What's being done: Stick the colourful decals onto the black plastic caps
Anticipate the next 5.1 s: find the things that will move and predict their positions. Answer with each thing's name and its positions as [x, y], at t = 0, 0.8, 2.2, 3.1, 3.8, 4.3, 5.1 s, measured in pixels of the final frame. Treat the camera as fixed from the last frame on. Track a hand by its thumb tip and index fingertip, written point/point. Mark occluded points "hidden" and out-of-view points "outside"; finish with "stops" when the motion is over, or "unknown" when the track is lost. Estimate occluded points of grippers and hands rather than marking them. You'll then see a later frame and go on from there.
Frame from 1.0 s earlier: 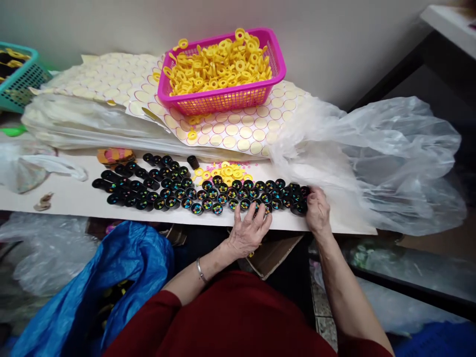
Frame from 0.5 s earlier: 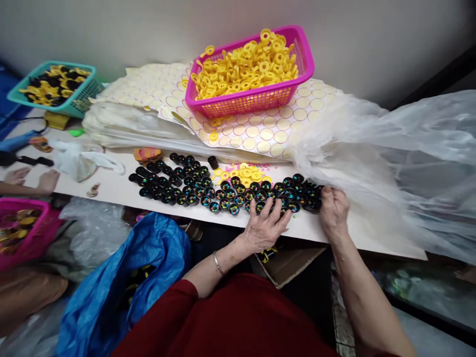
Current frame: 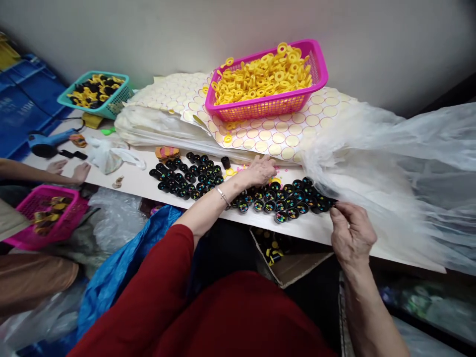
black plastic cap: [225, 163] [225, 163] [226, 161] [235, 179] [255, 231] [266, 223] [265, 220]
yellow plastic ring with stem: hidden [263, 173] [324, 222] stops
left hand: [264, 174]/[269, 176] [256, 168]/[262, 171] [224, 164]/[224, 164] [238, 183]/[239, 173] [264, 237]/[264, 226] [273, 230]/[268, 218] [271, 228]/[268, 216]
right hand: [334, 209]/[332, 208] [320, 219]/[320, 217] [332, 228]/[341, 231] [288, 170]/[283, 174] [286, 175]/[283, 179] unknown

